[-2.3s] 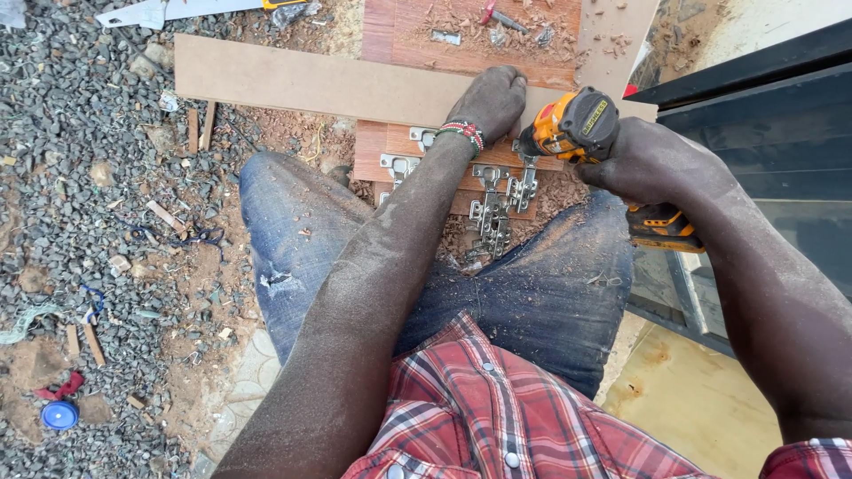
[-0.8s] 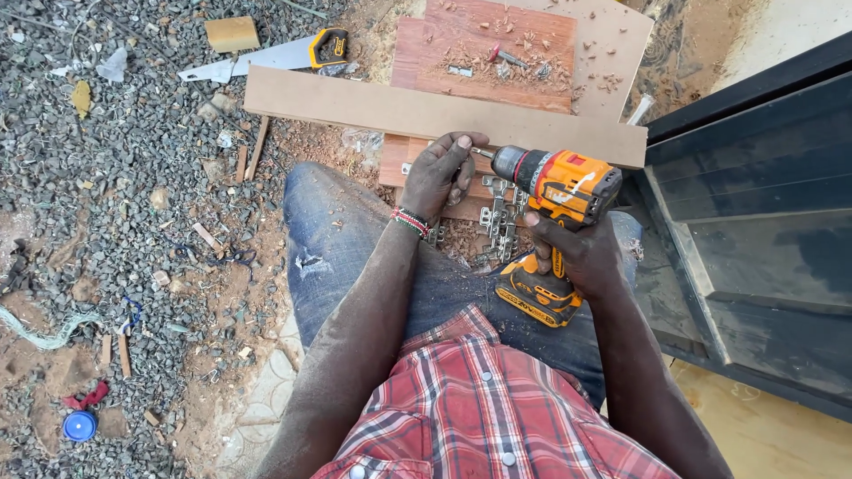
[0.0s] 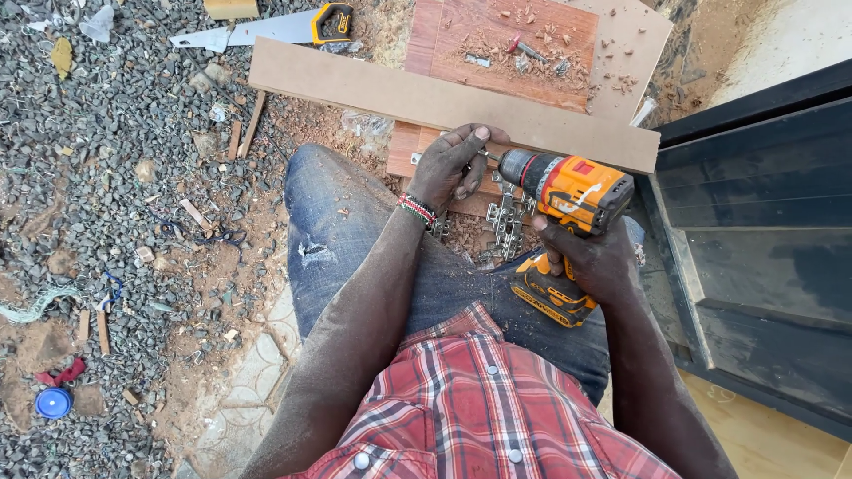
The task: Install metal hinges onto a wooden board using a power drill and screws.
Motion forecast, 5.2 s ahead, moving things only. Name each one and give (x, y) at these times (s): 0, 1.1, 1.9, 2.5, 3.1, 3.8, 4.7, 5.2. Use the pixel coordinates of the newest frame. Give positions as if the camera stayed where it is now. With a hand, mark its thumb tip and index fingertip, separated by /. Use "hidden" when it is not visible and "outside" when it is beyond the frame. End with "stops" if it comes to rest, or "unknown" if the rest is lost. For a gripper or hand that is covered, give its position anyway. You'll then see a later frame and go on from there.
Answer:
orange cordless drill: (572, 216) (549, 147) (547, 140) (543, 137) (540, 130) (532, 128) (549, 187) (528, 190)
left hand: (484, 128)/(505, 140) (461, 125)/(469, 88) (460, 127)/(472, 83) (465, 130)/(473, 84) (466, 125)/(477, 82) (465, 127)/(473, 90) (430, 128)/(438, 116) (432, 123)/(444, 122)
right hand: (539, 225)/(548, 220) (520, 171)/(550, 190) (522, 166)/(534, 174) (518, 161)/(538, 164) (535, 158)/(558, 154) (533, 161)/(553, 151) (520, 201)/(519, 191) (495, 202)/(506, 204)

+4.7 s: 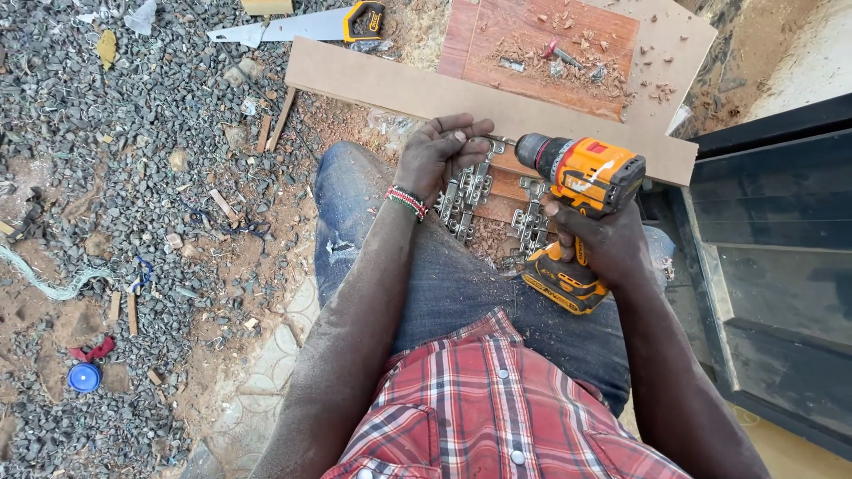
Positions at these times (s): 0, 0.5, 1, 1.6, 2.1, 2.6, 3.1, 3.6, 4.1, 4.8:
orange cordless drill: (583, 200) (555, 199) (545, 196) (550, 198) (554, 206) (547, 170) (531, 152) (527, 131) (513, 106) (523, 124)
left hand: (460, 133)/(468, 120) (463, 127)/(475, 127) (462, 128)/(475, 131) (475, 132)/(482, 139) (481, 132)/(488, 140) (438, 113)/(444, 132) (443, 115)/(442, 134) (448, 118)/(447, 135) stops
right hand: (551, 213)/(550, 202) (525, 212)/(536, 215) (521, 211)/(532, 210) (527, 216)/(537, 211) (528, 218)/(543, 217) (532, 187)/(545, 197) (526, 175)/(547, 189) (535, 165)/(553, 159) (535, 144)/(558, 119) (537, 156)/(553, 140)

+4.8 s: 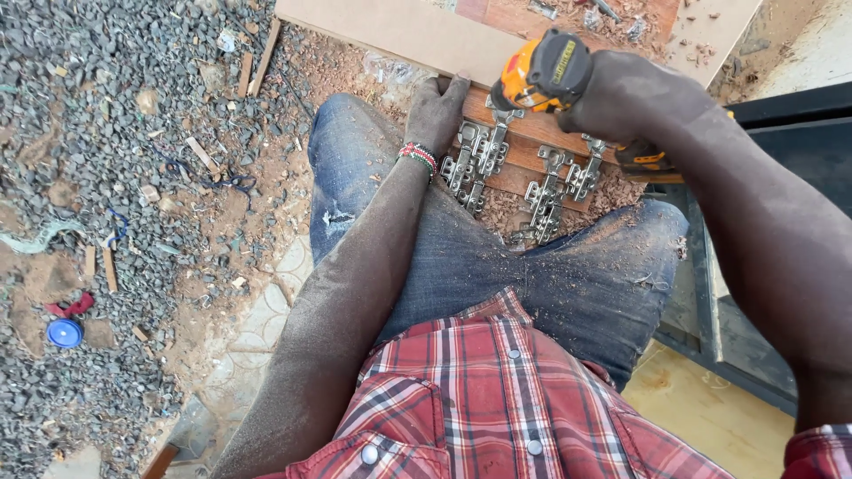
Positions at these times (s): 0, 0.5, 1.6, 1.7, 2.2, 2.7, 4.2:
orange cordless drill: (559, 82) (583, 148) (766, 37) (765, 41) (763, 28) stops
small bunch of silver screws: (636, 29) (636, 29) (636, 29) (636, 29) (639, 29) (660, 32) hidden
small bunch of silver screws: (592, 19) (592, 19) (592, 19) (592, 19) (592, 19) (592, 19) (505, 118)
left hand: (462, 73)/(458, 92) (461, 98)/(449, 90) (457, 99)/(440, 104) (458, 98)/(442, 105) (456, 91)/(446, 110) (444, 69)/(492, 77) (475, 86)/(513, 92)
right hand: (563, 119)/(580, 101) (561, 181)/(576, 178) (759, 20)/(769, 10) (758, 25)/(762, 17) (631, 50)/(642, 28) (649, 31)/(665, 40) (523, 111)/(525, 108)

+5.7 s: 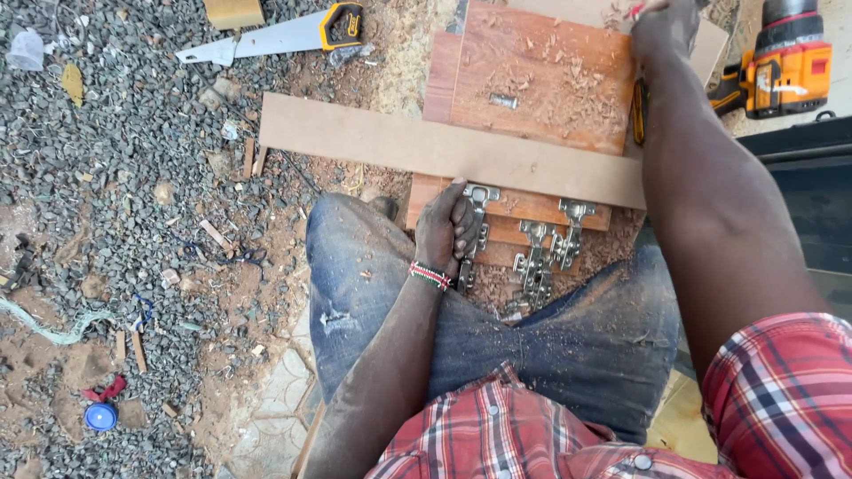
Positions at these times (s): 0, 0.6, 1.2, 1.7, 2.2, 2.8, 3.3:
hinge boring bit with red head: (639, 11) (617, 39) stops
left hand: (460, 179)/(452, 215) (454, 180)/(449, 215) (463, 102)/(446, 135) (461, 129)/(441, 141) (465, 151)/(444, 159) (457, 182)/(440, 177) (185, 89)/(162, 104)
right hand: (649, 8)/(653, 1) (571, 100)/(593, 74) (532, 149)/(563, 111) (531, 140)/(552, 101) (524, 151)/(549, 112) (536, 152)/(564, 123) (497, 202)/(522, 150)

